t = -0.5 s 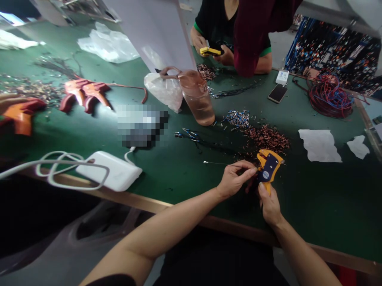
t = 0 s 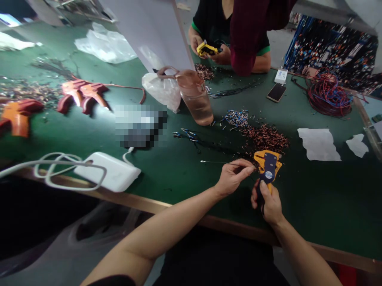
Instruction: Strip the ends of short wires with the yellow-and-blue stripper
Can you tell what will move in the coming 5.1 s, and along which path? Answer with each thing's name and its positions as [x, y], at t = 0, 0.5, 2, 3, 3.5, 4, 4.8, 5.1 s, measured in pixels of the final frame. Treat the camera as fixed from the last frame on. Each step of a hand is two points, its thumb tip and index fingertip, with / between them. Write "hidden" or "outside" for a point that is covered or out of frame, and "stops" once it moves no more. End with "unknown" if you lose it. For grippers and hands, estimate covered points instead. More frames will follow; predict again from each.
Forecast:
yellow-and-blue wire stripper: [268, 173] [261, 172] [260, 176] [267, 172] [267, 170] [271, 173] [262, 175] [263, 176]
short thin dark wire: [225, 163] [218, 151] [220, 151] [215, 154] [225, 159] [226, 161] [219, 150] [220, 151]
left hand: [254, 168]/[253, 171] [244, 152]/[242, 156] [245, 156]/[244, 158] [243, 152]/[240, 155] [252, 162]/[249, 166] [255, 167]/[252, 170] [243, 153]/[242, 155] [244, 154]/[243, 157]
right hand: [261, 181]/[254, 187] [262, 186]/[248, 186] [260, 187]/[245, 191] [260, 182]/[253, 178] [258, 182]/[252, 182] [264, 180]/[257, 184] [264, 188]/[246, 186] [262, 186]/[248, 192]

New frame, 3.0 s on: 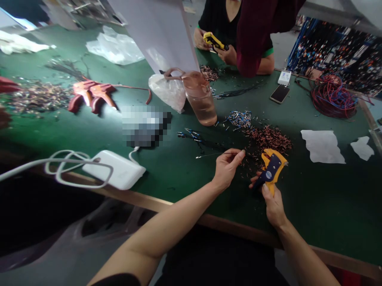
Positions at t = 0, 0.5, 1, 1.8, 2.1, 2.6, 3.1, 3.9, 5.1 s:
short thin dark wire: [218, 154] [228, 160] [229, 162] [222, 151] [224, 151] [220, 152] [225, 159] [230, 162] [223, 153]
left hand: [246, 152]/[243, 155] [256, 162]/[252, 167] [258, 168]/[255, 171] [247, 154]/[245, 156] [248, 155]/[247, 158] [246, 152]/[244, 154] [253, 160]/[250, 163] [259, 169]/[256, 172] [249, 157]/[247, 159]
right hand: [263, 183]/[256, 179] [261, 183]/[254, 183] [267, 181]/[260, 185] [267, 189]/[249, 187] [265, 187]/[251, 193] [268, 186]/[255, 179] [260, 187]/[251, 185] [265, 182]/[257, 188] [263, 188]/[250, 192]

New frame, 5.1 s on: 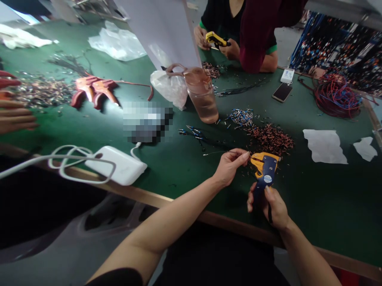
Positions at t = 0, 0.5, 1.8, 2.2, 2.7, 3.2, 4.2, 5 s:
yellow-and-blue wire stripper: [267, 177] [271, 174] [276, 173] [282, 166] [268, 173] [269, 175] [272, 169] [266, 157]
short thin dark wire: [224, 151] [224, 150] [234, 160] [228, 155] [226, 149] [226, 152] [221, 150] [223, 151]
left hand: [251, 155]/[249, 158] [248, 151]/[246, 154] [260, 166]/[256, 170] [254, 157]/[251, 160] [250, 152]/[249, 153] [252, 156]/[250, 157] [247, 148]/[243, 150] [250, 151]/[248, 155]
right hand: [264, 187]/[251, 191] [268, 186]/[254, 181] [269, 179]/[259, 182] [278, 173]/[266, 175] [272, 183]/[252, 184] [268, 184]/[254, 189] [269, 182]/[256, 174] [258, 170]/[252, 166]

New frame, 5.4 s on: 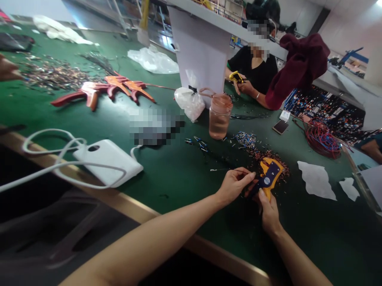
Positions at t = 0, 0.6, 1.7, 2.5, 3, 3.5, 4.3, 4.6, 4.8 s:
yellow-and-blue wire stripper: [268, 179] [269, 182] [262, 187] [266, 186] [269, 184] stops
short thin dark wire: [231, 169] [232, 171] [226, 159] [228, 160] [224, 160] [231, 168] [233, 171] [232, 169] [226, 164]
left hand: [258, 174]/[253, 181] [259, 178]/[254, 183] [251, 164]/[247, 168] [253, 165]/[247, 168] [250, 162]/[244, 165] [257, 174]/[251, 177] [259, 177]/[254, 181] [258, 175]/[251, 178] [252, 166]/[247, 169]
right hand: [258, 188]/[251, 187] [261, 188]/[255, 196] [258, 202]/[244, 196] [259, 196]/[252, 204] [259, 196]/[252, 187] [256, 195]/[248, 191] [260, 189]/[252, 195] [261, 188]/[254, 194] [263, 191]/[253, 189]

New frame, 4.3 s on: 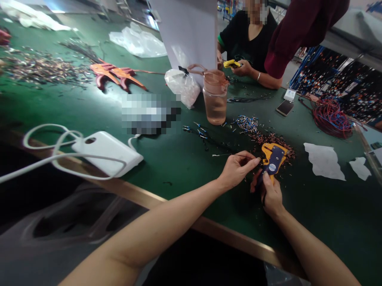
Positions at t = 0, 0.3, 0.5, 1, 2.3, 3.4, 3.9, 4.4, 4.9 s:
yellow-and-blue wire stripper: [273, 165] [272, 165] [274, 165] [267, 169] [271, 167] [270, 165] [283, 164] [286, 163] [272, 166]
short thin dark wire: [235, 155] [233, 153] [226, 148] [227, 145] [228, 148] [237, 157] [238, 155] [241, 153] [226, 141]
left hand: [262, 160]/[257, 164] [261, 158]/[254, 161] [254, 148]/[249, 153] [253, 147]/[249, 151] [255, 148]/[250, 152] [263, 161]/[258, 166] [263, 161]/[257, 164] [259, 158]/[254, 160] [246, 140]/[243, 145]
right hand: [264, 172]/[256, 178] [265, 171]/[258, 178] [267, 174]/[256, 172] [263, 183]/[250, 177] [261, 178]/[252, 171] [263, 171]/[255, 179] [273, 174]/[265, 164] [275, 174]/[269, 163] [265, 182]/[254, 170]

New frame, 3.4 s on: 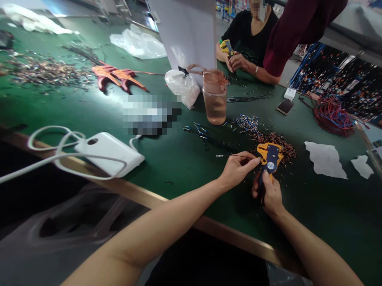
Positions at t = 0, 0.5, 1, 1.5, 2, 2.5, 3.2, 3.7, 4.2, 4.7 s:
yellow-and-blue wire stripper: [270, 164] [284, 162] [286, 161] [272, 164] [267, 165] [269, 168] [270, 165] [271, 164] [272, 163] [274, 162]
short thin dark wire: [237, 156] [238, 154] [241, 152] [226, 140] [228, 141] [229, 141] [230, 143] [235, 150] [235, 151] [228, 142]
left hand: [263, 160]/[258, 164] [264, 160]/[258, 163] [260, 156]/[255, 159] [246, 139]/[243, 144] [249, 144]/[247, 148] [249, 144]/[247, 148] [251, 146]/[247, 150] [256, 156]/[252, 159] [256, 157]/[253, 160] [250, 145]/[247, 149]
right hand: [264, 170]/[256, 177] [274, 173]/[266, 162] [275, 172]/[270, 161] [266, 181]/[254, 169] [263, 184]/[250, 174] [261, 180]/[253, 183] [260, 177]/[254, 168] [258, 175]/[252, 173] [265, 169]/[259, 177] [268, 172]/[259, 171]

